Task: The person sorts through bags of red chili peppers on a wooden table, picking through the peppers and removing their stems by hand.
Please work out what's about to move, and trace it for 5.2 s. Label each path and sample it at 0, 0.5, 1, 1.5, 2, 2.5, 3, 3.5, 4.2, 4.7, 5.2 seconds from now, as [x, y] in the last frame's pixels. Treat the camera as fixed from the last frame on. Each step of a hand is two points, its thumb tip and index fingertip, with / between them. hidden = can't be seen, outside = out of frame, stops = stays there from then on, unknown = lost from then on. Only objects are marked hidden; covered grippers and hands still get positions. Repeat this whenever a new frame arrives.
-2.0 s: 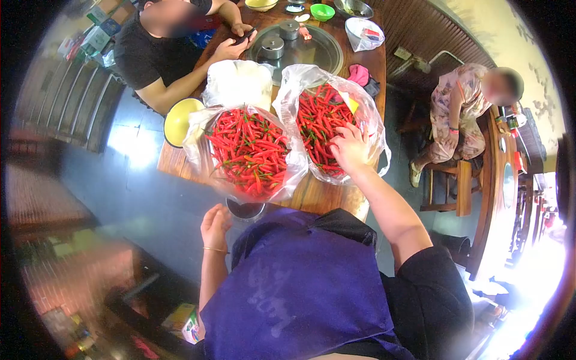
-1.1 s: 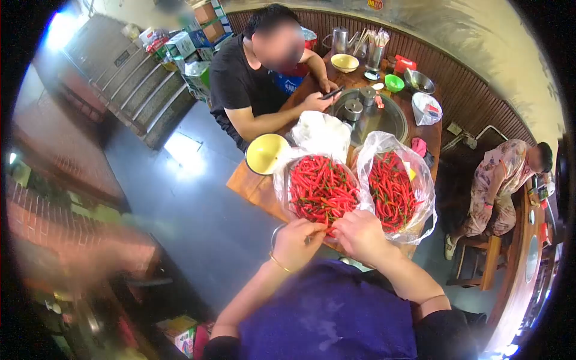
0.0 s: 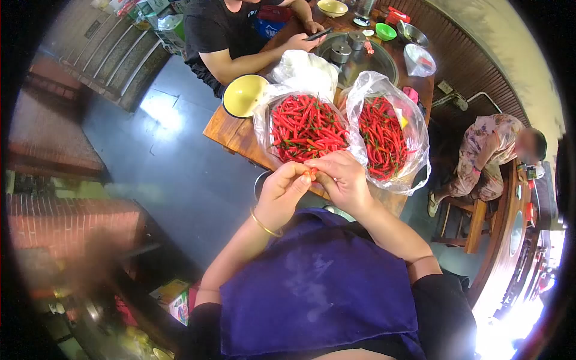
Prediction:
red chili pepper: [311, 174] [308, 176] [324, 143] hidden hidden hidden hidden hidden hidden hidden hidden
left hand: [308, 177]/[313, 175] [303, 183]/[307, 175] [260, 190]/[263, 185] [266, 187]/[261, 180] [265, 190]/[263, 185] [269, 196]/[267, 191] [275, 191]/[273, 185] [273, 193]/[272, 188] [287, 166]/[286, 160] [281, 174]/[280, 167] [279, 174]/[280, 168]
right hand: [316, 173]/[313, 165] [309, 174]/[310, 164] [321, 154]/[324, 145] [392, 124]/[395, 111] [381, 143]/[392, 126] [366, 161]/[380, 136] [373, 157]/[382, 136] [371, 159]/[377, 134] [381, 139]/[386, 133] [378, 130]/[382, 130] [394, 122]/[395, 118]

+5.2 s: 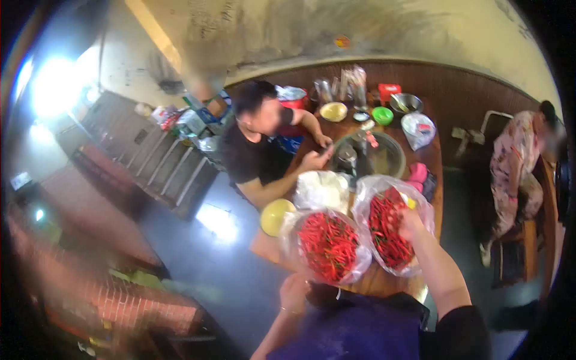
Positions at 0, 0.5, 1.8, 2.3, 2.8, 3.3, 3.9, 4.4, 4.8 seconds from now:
red chili pepper: hidden [400, 209] [287, 298] [301, 290] hidden hidden hidden hidden hidden
left hand: [301, 279]/[302, 274] [300, 283]/[302, 277] [279, 295]/[283, 293] [283, 288]/[293, 289] [294, 282]/[299, 274] [299, 270]/[299, 260] [298, 263]/[302, 252] [294, 277]/[304, 251] [332, 330]/[347, 323]
right hand: [396, 211]/[396, 206] [405, 205]/[401, 199] [295, 300]/[286, 282] [314, 297]/[311, 287] [324, 249]/[326, 229] [320, 268]/[312, 240] [324, 256]/[322, 227] [329, 267]/[319, 248] [326, 264]/[322, 250]

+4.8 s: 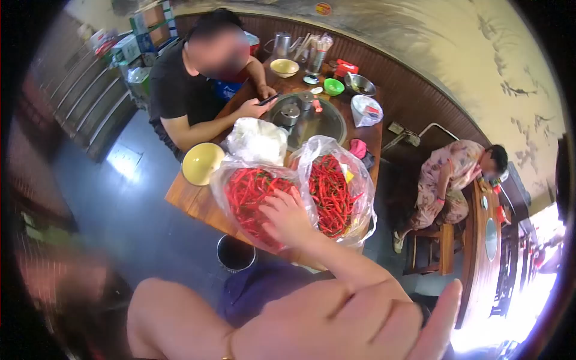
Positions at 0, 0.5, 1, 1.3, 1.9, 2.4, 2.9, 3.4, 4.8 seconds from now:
left hand: [401, 309]/[446, 289] [433, 305]/[422, 304] [307, 279]/[303, 259] [242, 266]/[241, 252] [243, 266]/[242, 255] [247, 271]/[246, 260] [249, 275]/[247, 264] [259, 274]/[258, 262] [262, 279]/[262, 265]
right hand: [266, 225]/[263, 208] [280, 224]/[276, 210] [301, 212]/[304, 198] [332, 189]/[335, 182] [322, 207]/[334, 189] [324, 202]/[335, 187] [319, 213]/[329, 194] [320, 228]/[322, 191] [323, 215]/[321, 193]

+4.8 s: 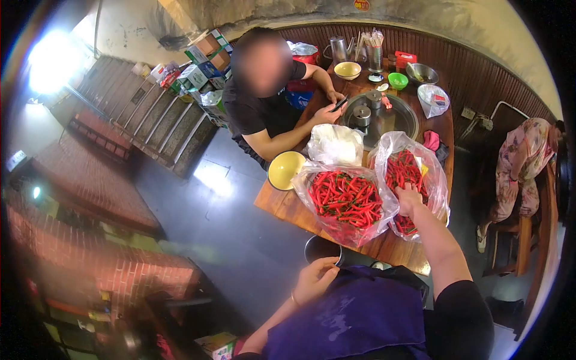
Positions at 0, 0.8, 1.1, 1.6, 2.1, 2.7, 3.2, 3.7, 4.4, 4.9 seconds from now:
handful of red chili peppers: hidden hidden hidden hidden hidden hidden hidden [429, 190] [424, 175] [350, 188]
left hand: [335, 270]/[337, 258] [302, 225]/[303, 232] [314, 244]/[313, 249] [240, 83]/[264, 83] [334, 235]/[344, 218] [310, 217]/[322, 211] [297, 223]/[306, 219] [310, 222]/[316, 215] [342, 232]/[345, 218] [337, 192]/[333, 183]
right hand: [400, 211]/[398, 189] [398, 210]/[397, 192] [401, 208]/[397, 192] [395, 207]/[400, 192] [400, 210]/[400, 191] [403, 210]/[403, 197] [403, 199]/[407, 187] [422, 180]/[421, 173] [431, 168]/[427, 163] [344, 179]/[341, 177]

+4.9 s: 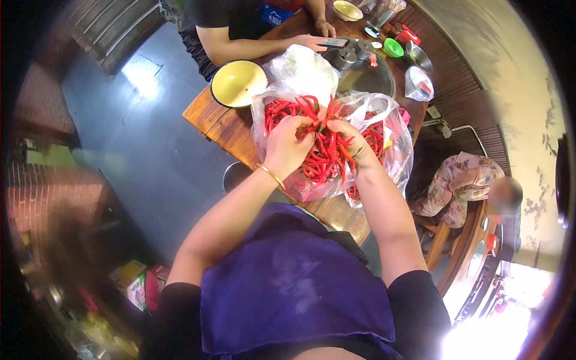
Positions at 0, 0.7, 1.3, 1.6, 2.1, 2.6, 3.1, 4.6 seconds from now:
few red chili peppers with green stems: hidden [301, 134] [302, 137] [303, 141] [265, 139] [273, 156] [232, 194] hidden
left hand: [308, 133]/[306, 122] [300, 136]/[298, 133] [301, 141]/[301, 138] [304, 142]/[301, 139] [247, 132]/[253, 131] [264, 147]/[272, 145] [230, 184]/[234, 184] [252, 176]/[254, 173]
right hand: [329, 124]/[322, 119] [323, 131]/[314, 122] [312, 153]/[311, 132] [316, 156]/[316, 133] [323, 113]/[319, 108] [316, 127]/[309, 121] [285, 154]/[280, 135] [315, 177]/[311, 172]

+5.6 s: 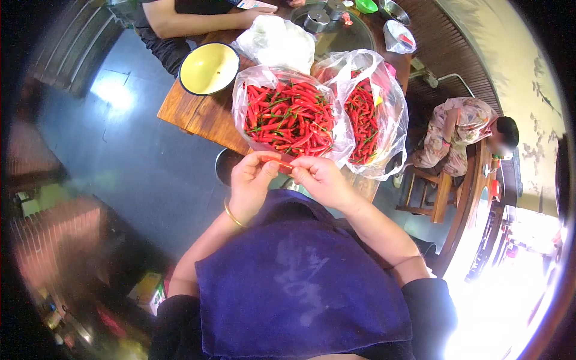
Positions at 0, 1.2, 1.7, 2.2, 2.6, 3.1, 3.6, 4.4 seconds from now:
left hand: [276, 163]/[277, 154] [282, 103]/[287, 91] [279, 60]/[278, 52] [280, 105]/[276, 77] [277, 165]/[287, 144] [280, 168]/[274, 162] [283, 174]/[278, 169] unknown
right hand: [294, 172]/[291, 173] [296, 97]/[309, 79] [287, 107]/[284, 81] [306, 78]/[302, 64] [302, 140]/[298, 121] [308, 185]/[299, 157] [311, 185]/[309, 180] [318, 173]/[317, 168]

